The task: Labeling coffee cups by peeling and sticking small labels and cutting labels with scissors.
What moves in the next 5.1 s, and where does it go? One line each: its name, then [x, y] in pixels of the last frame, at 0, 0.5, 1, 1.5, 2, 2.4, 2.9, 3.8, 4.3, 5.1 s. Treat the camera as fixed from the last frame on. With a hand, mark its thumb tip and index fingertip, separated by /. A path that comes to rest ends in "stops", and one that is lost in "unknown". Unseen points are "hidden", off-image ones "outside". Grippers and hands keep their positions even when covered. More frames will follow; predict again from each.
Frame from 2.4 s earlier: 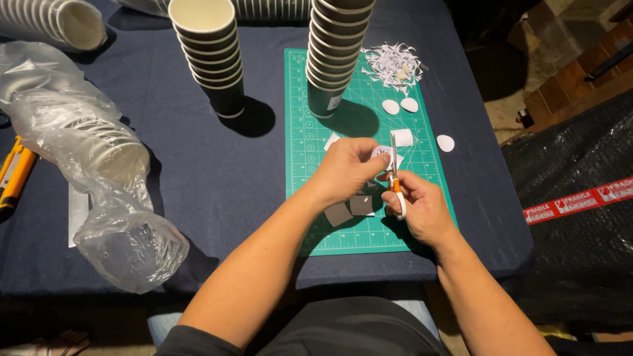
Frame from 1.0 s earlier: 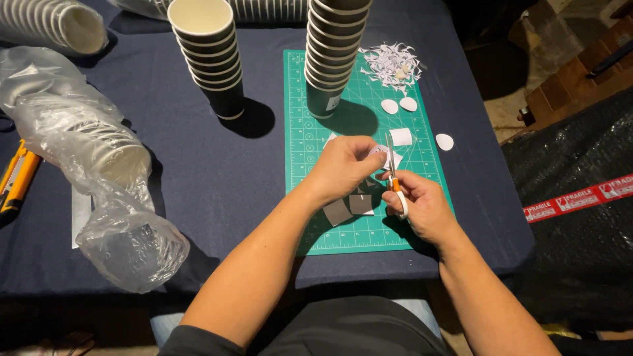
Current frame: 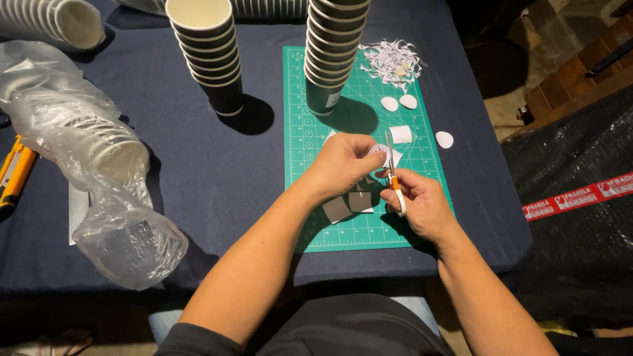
orange and white scissors: [394, 178] [391, 179] [396, 176] [402, 176] [400, 180] [400, 182] [425, 187] [466, 212] [468, 215] [508, 200]
white label with printed logo: [380, 154] [378, 153] [378, 151] [380, 153] [377, 156] [376, 158] [376, 155] [387, 159] [382, 161] [346, 160]
left hand: [384, 157]/[382, 164] [379, 157]/[379, 166] [383, 154]/[384, 162] [384, 156]/[385, 164] [378, 156]/[379, 163] [379, 159]/[380, 166] [379, 157]/[379, 160] [388, 157]/[390, 163] [383, 159]/[385, 166] [344, 155]/[346, 164]
right hand: [380, 193]/[378, 176] [381, 194]/[379, 175] [381, 193]/[380, 173] [381, 193]/[378, 175] [382, 196]/[379, 178] [383, 199]/[379, 180] [381, 194]/[377, 179] [381, 194]/[378, 175] [379, 198]/[375, 177] [399, 174]/[404, 171]

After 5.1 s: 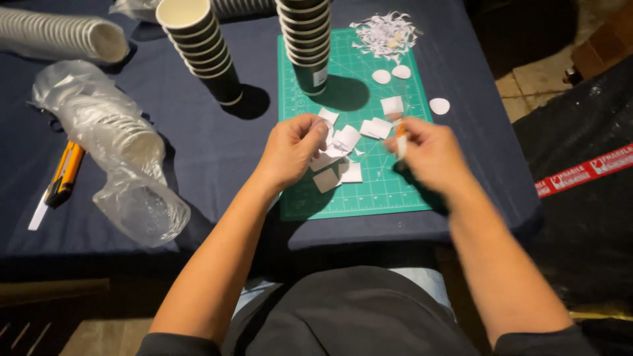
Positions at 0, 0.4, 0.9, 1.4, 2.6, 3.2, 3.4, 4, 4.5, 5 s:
orange and white scissors: [400, 131] [458, 103] [441, 93] [407, 73] stops
white label with printed logo: [325, 132] [298, 138] [307, 168] [298, 169] [298, 171] [299, 169] [302, 171] [303, 173] [318, 178] [323, 158]
white oval label: [439, 106] [439, 106] [439, 106] [433, 88] [352, 104] stops
white oval label: [401, 71] [401, 71] [401, 71] [401, 71] [385, 74] [369, 66] stops
white square label: [392, 105] [392, 105] [392, 105] [392, 105] [392, 105] [392, 105] [382, 108] [371, 94] [343, 108] [343, 108]
left hand: [322, 127]/[326, 136] [295, 133]/[298, 149] [305, 165]/[301, 178] [295, 165]/[298, 182] [292, 167]/[299, 180] [296, 164]/[298, 179] [299, 167]/[302, 181] [299, 169]/[301, 181] [317, 180]/[316, 184] [326, 165]/[317, 166]
right hand: [383, 143]/[388, 140] [470, 123]/[477, 121] [467, 119]/[475, 111] [447, 87]/[449, 89] [376, 92]/[383, 81] [396, 89]/[407, 80] [385, 110]/[388, 87] [390, 98]/[385, 93] [378, 146]/[376, 127] [330, 156]/[322, 154]

